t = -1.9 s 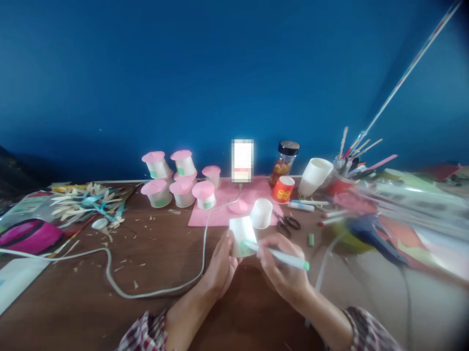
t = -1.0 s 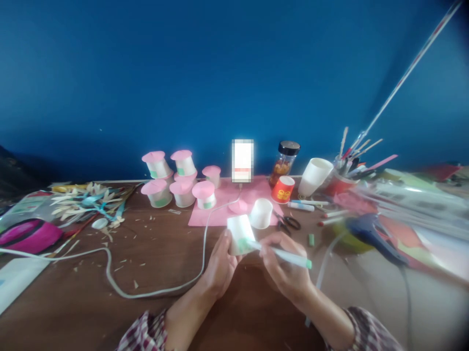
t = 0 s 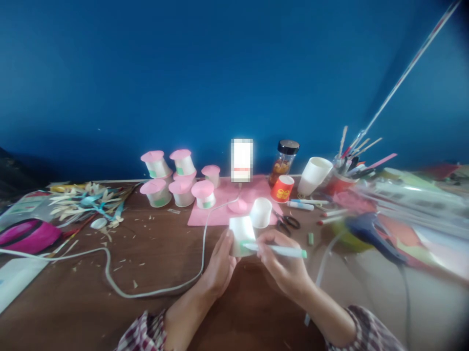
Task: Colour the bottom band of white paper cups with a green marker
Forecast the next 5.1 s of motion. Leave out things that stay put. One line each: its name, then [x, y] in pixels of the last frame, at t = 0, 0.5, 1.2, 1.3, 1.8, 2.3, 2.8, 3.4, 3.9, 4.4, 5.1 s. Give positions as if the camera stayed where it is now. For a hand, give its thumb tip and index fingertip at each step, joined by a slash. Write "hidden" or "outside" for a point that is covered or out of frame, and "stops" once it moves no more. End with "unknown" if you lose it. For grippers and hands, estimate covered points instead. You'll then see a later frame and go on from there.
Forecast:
white paper cup with green colouring: [243, 237] [240, 234] [235, 231] [234, 230] [234, 229] [237, 230] stops
green marker with white barrel: [276, 250] [276, 250] [275, 244] [273, 249] [273, 250] [275, 236] [273, 238] [274, 240] [275, 241] [277, 241] [277, 247]
right hand: [261, 245]/[259, 251] [261, 245]/[262, 256] [260, 242]/[261, 245] [259, 246]/[258, 246] [258, 247]/[256, 247] [264, 236]/[260, 237] [263, 235]/[264, 239] [262, 237]/[264, 244] [261, 240]/[264, 247] [267, 239]/[266, 243] [262, 246]/[261, 249]

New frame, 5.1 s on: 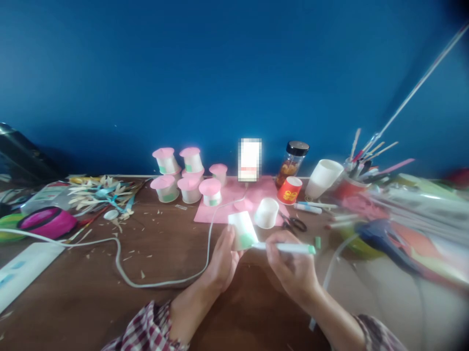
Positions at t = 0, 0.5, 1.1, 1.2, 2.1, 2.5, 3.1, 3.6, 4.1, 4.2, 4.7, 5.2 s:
right hand: [268, 245]/[267, 249] [269, 243]/[268, 248] [271, 242]/[269, 248] [269, 243]/[268, 249] [268, 244]/[268, 251] [273, 239]/[271, 239] [268, 240]/[265, 241] [265, 240]/[264, 244] [269, 237]/[267, 241] [269, 237]/[267, 242] [267, 238]/[265, 243] [265, 243]/[265, 246]

